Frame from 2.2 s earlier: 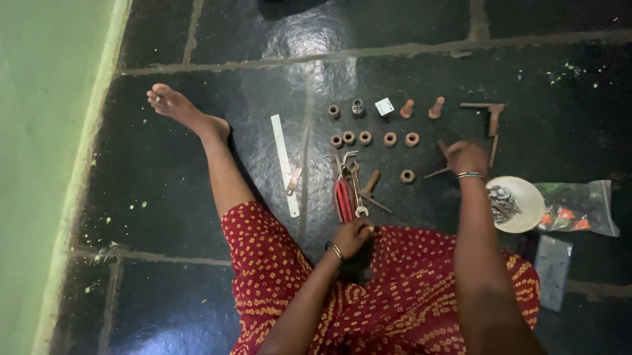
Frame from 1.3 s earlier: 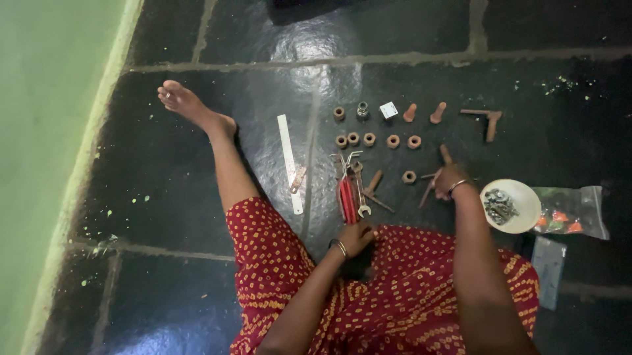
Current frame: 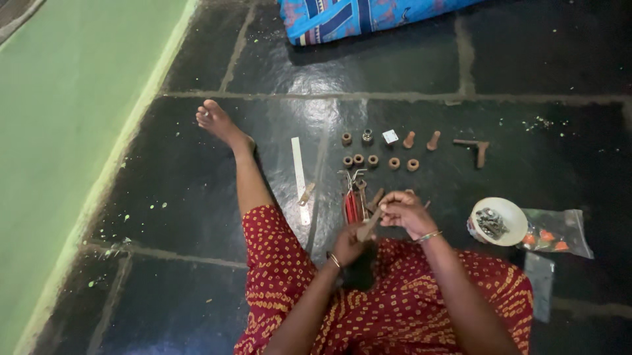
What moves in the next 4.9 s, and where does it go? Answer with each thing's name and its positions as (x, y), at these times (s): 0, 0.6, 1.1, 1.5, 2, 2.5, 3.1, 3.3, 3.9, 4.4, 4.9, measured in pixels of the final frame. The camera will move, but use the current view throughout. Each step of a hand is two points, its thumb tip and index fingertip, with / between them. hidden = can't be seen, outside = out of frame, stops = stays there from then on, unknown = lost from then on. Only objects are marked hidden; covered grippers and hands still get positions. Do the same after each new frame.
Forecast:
rusty bolt with long cross rod: (369, 226) (353, 220) (377, 248) (370, 239) (365, 229) (362, 229) (383, 245) (357, 220) (378, 242) (380, 248) (349, 217)
left hand: (375, 239)/(371, 225) (340, 220)/(336, 228) (374, 246)/(364, 255) (362, 235)/(363, 253) (371, 241)/(360, 240) (370, 243)/(364, 255) (385, 258)/(374, 264) (362, 233)/(360, 240) (380, 255)/(380, 253) (380, 260)/(373, 249) (351, 223)/(350, 227)
right hand: (385, 206)/(382, 205) (363, 228)/(369, 235) (369, 214)/(369, 210) (372, 209)/(366, 221) (375, 216)/(370, 226) (376, 210)/(367, 217) (382, 209)/(372, 219) (380, 213)/(378, 230) (380, 220)/(372, 223) (376, 217)/(357, 223) (384, 217)/(370, 239)

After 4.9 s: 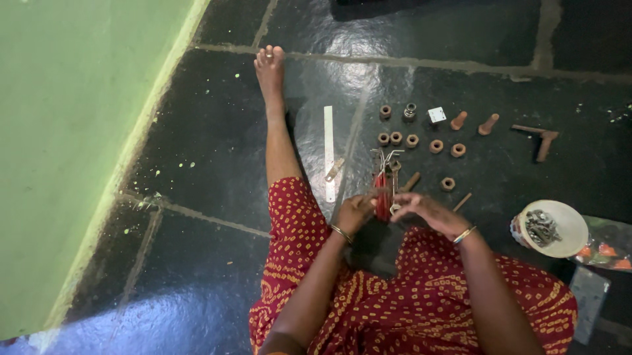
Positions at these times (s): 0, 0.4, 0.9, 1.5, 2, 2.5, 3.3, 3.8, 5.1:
rusty bolt with long cross rod: (375, 194) (411, 226) (386, 210) (379, 197) (382, 200) (392, 216) (389, 215) (377, 207) (391, 216)
left hand: (377, 199)/(375, 203) (411, 239)/(406, 242) (398, 228)/(386, 224) (387, 214)/(382, 208) (386, 211)/(385, 209) (402, 231)/(398, 224) (403, 237)/(392, 232) (391, 228)/(385, 221) (398, 245)/(396, 224)
right hand: (415, 201)/(395, 221) (413, 191)/(396, 200) (417, 192)/(392, 188) (412, 195)/(393, 208) (406, 192)/(393, 200) (400, 193)/(395, 202) (410, 199)/(389, 190) (397, 201)/(390, 204) (404, 200)/(402, 196)

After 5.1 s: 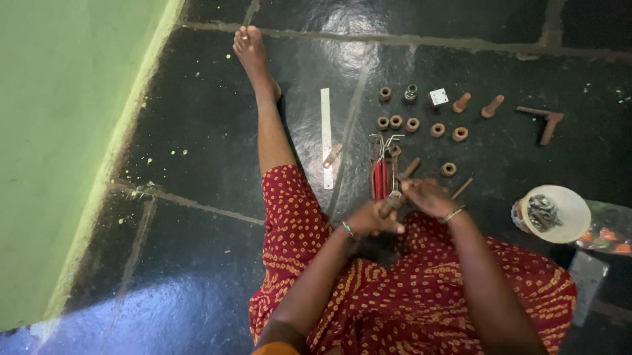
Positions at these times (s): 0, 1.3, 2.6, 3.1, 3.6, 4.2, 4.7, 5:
left hand: (399, 232)/(397, 211) (405, 242)/(390, 230) (401, 233)/(388, 221) (408, 245)/(396, 233) (407, 243)/(399, 226) (403, 239)/(395, 216) (398, 231)/(397, 198) (406, 245)/(398, 232)
right hand: (406, 186)/(404, 182) (400, 188)/(396, 187) (407, 184)/(404, 189) (395, 192)/(393, 200) (401, 195)/(382, 203) (402, 189)/(380, 200) (417, 190)/(385, 200) (401, 192)/(393, 205)

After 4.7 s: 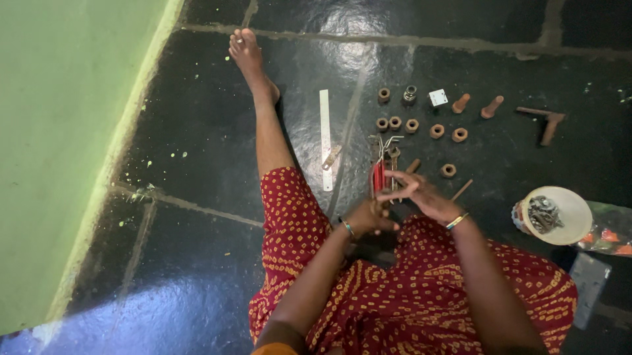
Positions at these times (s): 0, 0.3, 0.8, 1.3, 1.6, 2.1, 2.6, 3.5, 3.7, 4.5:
rusty bolt with long cross rod: (378, 204) (396, 210) (397, 211) (377, 194) (398, 178) (415, 176) (423, 178) (421, 170) stops
rusty L-shaped bolt with rod: (552, 119) (552, 119) (552, 119) (552, 119) (552, 119) (552, 119) (552, 119) (542, 114) (518, 137) (397, 181)
left hand: (397, 230)/(395, 198) (404, 244)/(397, 231) (407, 244)/(397, 229) (387, 217)/(379, 206) (382, 198)/(375, 181) (385, 198)/(384, 190) (385, 201)/(383, 194) (393, 212)/(390, 203) (393, 217)/(389, 209) (393, 174)/(402, 185)
right hand: (414, 189)/(383, 200) (399, 192)/(392, 204) (401, 192)/(381, 199) (400, 204)/(397, 204) (417, 190)/(416, 184) (429, 189)/(433, 183) (431, 177)/(432, 170) (489, 155)/(529, 131) (487, 155)/(496, 153) (406, 188)/(405, 185)

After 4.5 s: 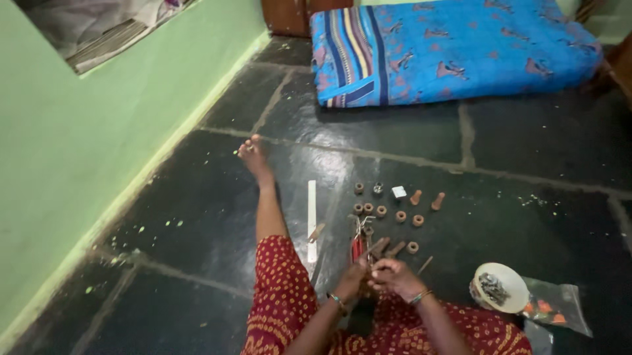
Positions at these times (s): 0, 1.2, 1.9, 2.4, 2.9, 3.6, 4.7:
rusty L-shaped bolt with rod: (373, 256) (368, 284) (365, 276) (371, 287) (370, 290) (368, 281) (369, 281)
left hand: (363, 260)/(371, 271) (370, 291)/(372, 292) (375, 290)/(371, 285) (380, 311)/(374, 303) (381, 318)/(383, 294) (380, 307)/(376, 293) (381, 308)/(375, 296)
right hand: (376, 273)/(374, 271) (382, 284)/(382, 289) (384, 257)/(383, 265) (379, 262)/(384, 253) (379, 267)/(364, 270) (381, 260)/(394, 279) (382, 261)/(381, 263)

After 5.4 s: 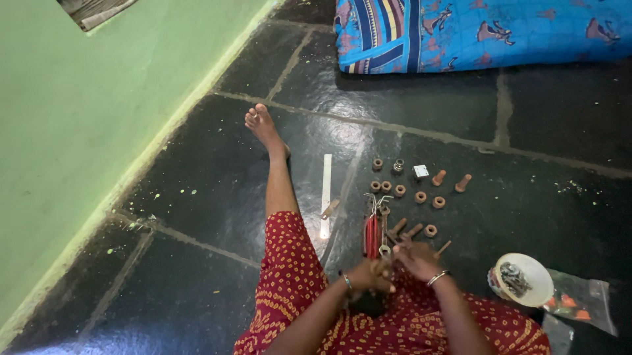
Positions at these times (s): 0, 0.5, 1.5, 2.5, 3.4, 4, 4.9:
left hand: (393, 291)/(392, 274) (394, 292)/(386, 280) (387, 287)/(383, 271) (386, 291)/(389, 274) (392, 303)/(383, 295) (392, 304)/(390, 286) (390, 304)/(383, 291)
right hand: (392, 245)/(392, 246) (393, 249)/(396, 242) (407, 252)/(386, 271) (410, 246)/(393, 274) (391, 256)/(375, 257) (400, 247)/(374, 254) (390, 254)/(387, 262)

